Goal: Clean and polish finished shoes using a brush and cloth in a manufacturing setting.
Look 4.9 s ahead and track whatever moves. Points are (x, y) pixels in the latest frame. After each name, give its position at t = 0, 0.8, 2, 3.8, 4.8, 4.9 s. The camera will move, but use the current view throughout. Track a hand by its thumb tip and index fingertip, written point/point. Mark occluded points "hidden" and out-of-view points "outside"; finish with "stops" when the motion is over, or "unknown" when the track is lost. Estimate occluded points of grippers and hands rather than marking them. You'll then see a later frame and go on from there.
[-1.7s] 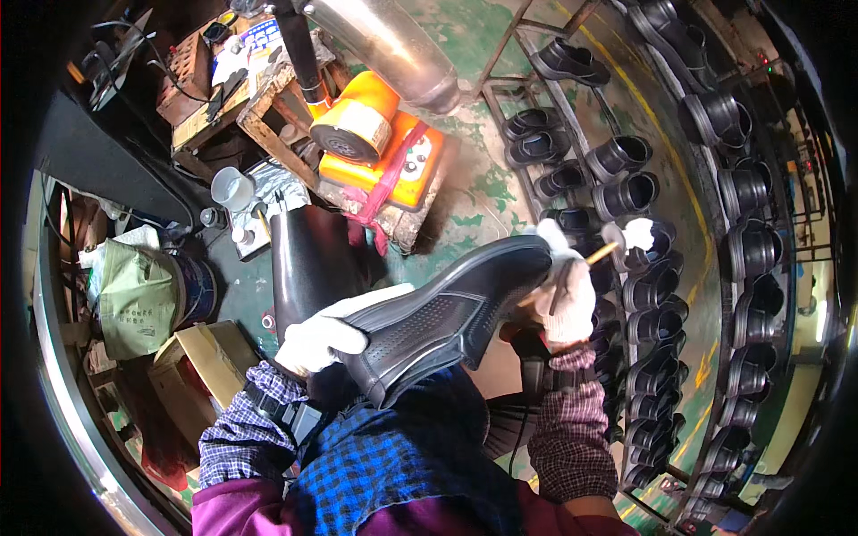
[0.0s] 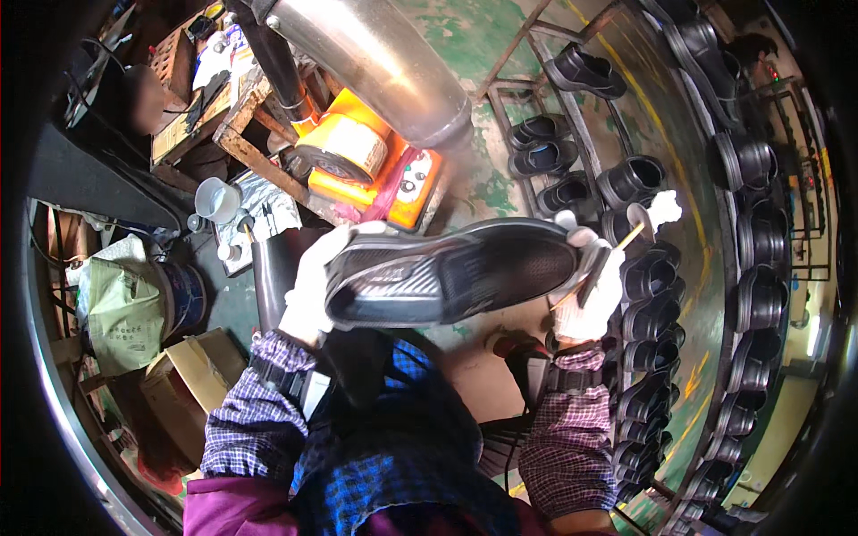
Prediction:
black slip-on shoe: (449, 275) (377, 398) (381, 407) (396, 425) (397, 427) (393, 415)
wooden stick with white cloth tip: (633, 233) (520, 296) (429, 376) (403, 417) (413, 403) (385, 429)
small grey abrasive pad: (587, 272) (487, 329) (415, 430) (419, 445) hidden hidden
left hand: (344, 229)/(379, 229) (300, 427)/(320, 397) (350, 411)/(351, 370) (386, 415)/(383, 392) (397, 421)/(397, 416) (385, 403)/(372, 391)
right hand: (610, 251)/(574, 245) (500, 315)/(485, 303) (406, 409)/(407, 413) (407, 441)/(429, 432) (417, 435)/(445, 430) (390, 451)/(418, 439)

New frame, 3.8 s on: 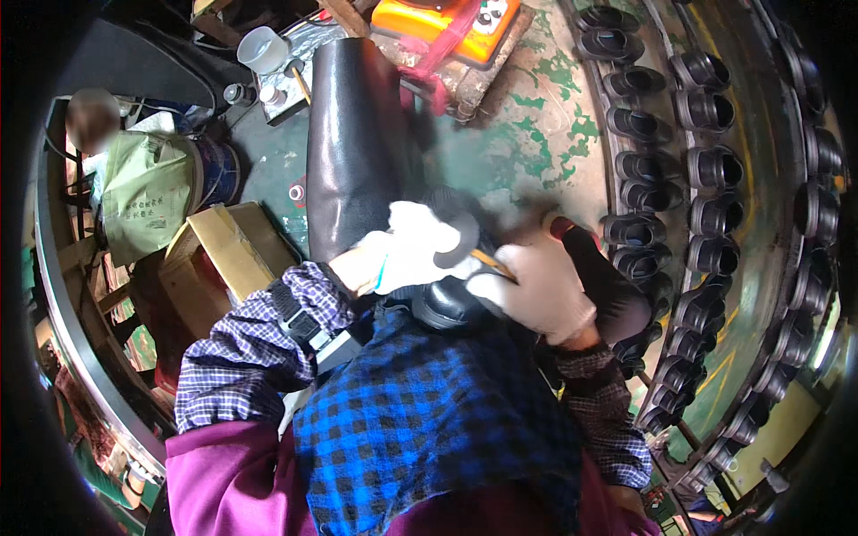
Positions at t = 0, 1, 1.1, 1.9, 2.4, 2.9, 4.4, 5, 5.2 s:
black slip-on shoe: (453, 279) (458, 273) (455, 257) (411, 235) (384, 221) (377, 243) (380, 238) (394, 224) (403, 218)
wooden stick with white cloth tip: (472, 252) (487, 231) (450, 263) (597, 182) (522, 141) (383, 191) hidden hidden hidden
small grey abrasive pad: (488, 292) hidden hidden hidden (492, 190) hidden hidden hidden hidden
left hand: (443, 264)/(441, 235) (461, 262)/(459, 260) (447, 239)/(432, 225) (468, 247)/(475, 250) (315, 204)/(329, 203) (302, 209)/(323, 204) (356, 291)/(384, 253) (305, 265)/(315, 252) (301, 289)/(316, 281)
right hand: (474, 284)/(501, 276) (489, 274)/(521, 275) (455, 292)/(488, 281) (576, 219)/(579, 232) (506, 166)/(487, 156) (396, 229)/(411, 216) (390, 227)/(424, 221) (346, 310)/(352, 303) (334, 326)/(345, 322)

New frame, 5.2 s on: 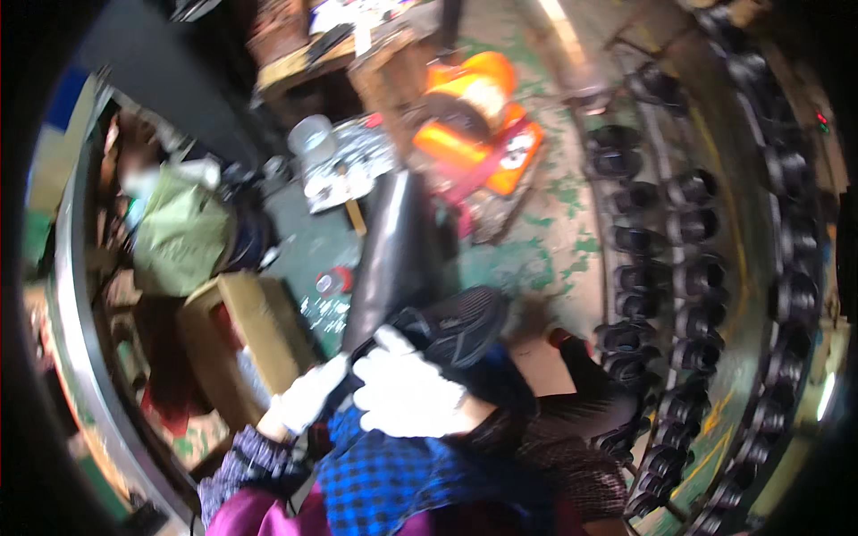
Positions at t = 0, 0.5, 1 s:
black slip-on shoe: (436, 335) (646, 192) hidden
left hand: (333, 375)/(344, 370) (418, 341)/(426, 325) (320, 286)/(324, 281)
right hand: (369, 412)/(379, 410) (643, 240)/(643, 230) (686, 152)/(692, 146)

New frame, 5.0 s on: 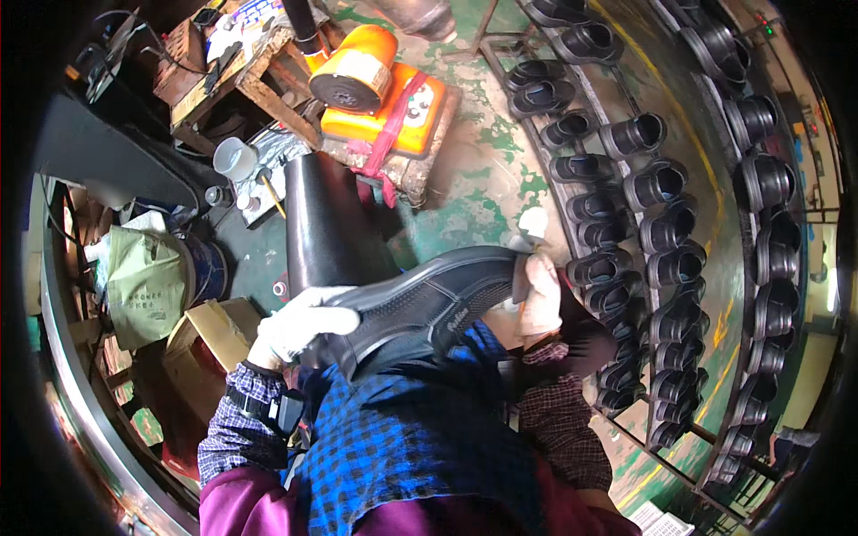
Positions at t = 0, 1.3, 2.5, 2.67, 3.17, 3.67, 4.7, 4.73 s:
black slip-on shoe: (418, 308) (389, 310) (395, 267) (454, 210) (485, 86) (480, 84) (450, 84) (451, 86)
wooden stick with white cloth tip: (531, 248) (506, 293) (534, 252) (569, 226) (571, 97) stops
small grey abrasive pad: (520, 277) (493, 291) (524, 246) (558, 208) (554, 80) (547, 74) stops
right hand: (535, 260)/(519, 243) (508, 273)/(502, 254) (547, 219)/(537, 209) (568, 184)/(563, 177) (566, 57)/(561, 58) (549, 49)/(541, 52) (556, 45)/(541, 43) (561, 47)/(545, 45)

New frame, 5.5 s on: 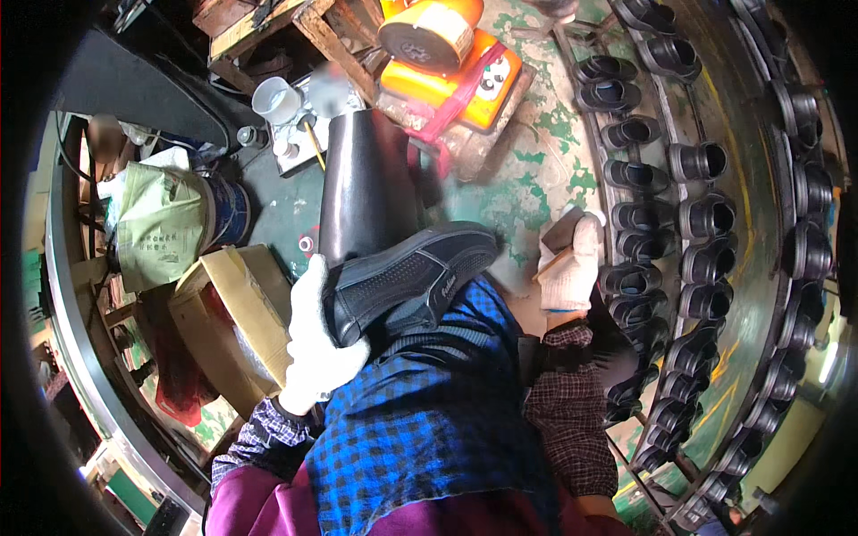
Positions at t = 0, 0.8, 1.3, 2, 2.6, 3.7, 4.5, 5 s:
black slip-on shoe: (406, 281) (396, 292) (400, 290) (387, 303) (374, 301) (390, 286) (398, 283) (412, 275)
wooden stick with white cloth tip: (555, 257) (512, 223) (578, 266) (420, 258) (397, 269) (474, 258) (504, 223) (536, 243)
small grey abrasive pad: (560, 233) (469, 204) (565, 244) hidden hidden (435, 297) (467, 232) (500, 242)
left hand: (354, 336)/(319, 259) (348, 342)/(306, 273) (350, 342)/(304, 276) (356, 339)/(307, 275) (360, 335)/(300, 269) (336, 300)/(379, 299) (342, 312)/(380, 302) (339, 316)/(379, 308)
right hand: (582, 223)/(574, 212) (483, 193)/(491, 185) (575, 237)/(574, 232) (395, 288)/(401, 282) (358, 283)/(366, 276) (431, 290)/(432, 285) (467, 221)/(473, 218) (498, 229)/(504, 228)

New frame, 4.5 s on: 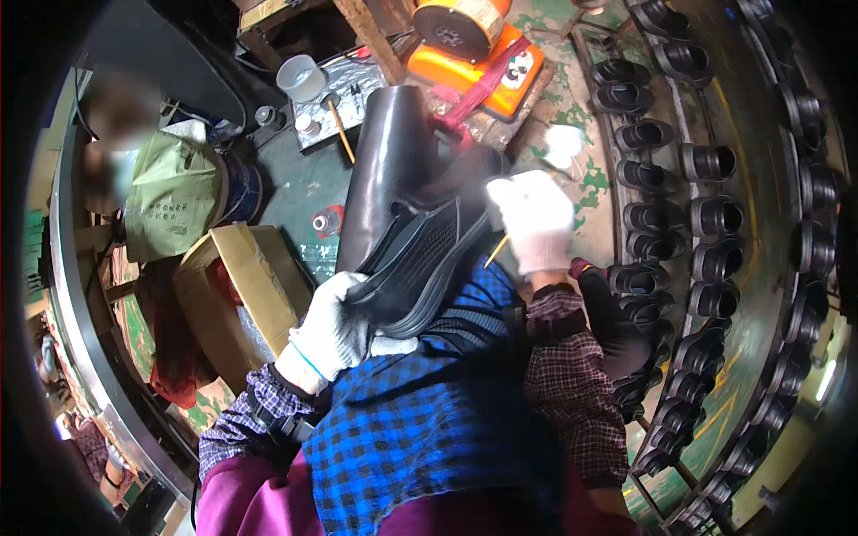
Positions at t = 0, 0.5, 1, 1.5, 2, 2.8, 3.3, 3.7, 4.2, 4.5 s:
black slip-on shoe: (422, 255) (436, 248) (512, 233) (668, 141) (721, 117) (706, 108) stops
black slip-on shoe: (709, 162) (709, 162) (709, 162) (709, 162) (709, 162) (548, 213) (521, 232) (527, 158) (528, 155) (521, 163)
wooden stick with white cloth tip: (530, 201) (560, 222) (475, 230) (711, 151) (717, 105) (588, 278) (661, 194) (649, 111) (642, 96) (653, 111)
small grey abrasive pad: (493, 208) (526, 219) hidden hidden hidden hidden (648, 193) (637, 105) (637, 89) (642, 116)
left hand: (362, 282)/(400, 276) (359, 286)/(399, 283) (411, 261)/(432, 266) (468, 233)/(475, 234) (430, 235)/(441, 234) (533, 224)/(554, 241) (499, 218)/(516, 190) (495, 101)/(504, 104) (516, 108)/(501, 92) (452, 110)/(508, 127)
right hand: (494, 197)/(499, 194) (525, 206)/(529, 206) (453, 294)/(459, 284) (673, 187)/(673, 183) (688, 111)/(695, 120) (534, 277)/(557, 257) (665, 186)/(655, 162) (655, 88)/(638, 81) (638, 76)/(627, 66) (654, 97)/(636, 85)

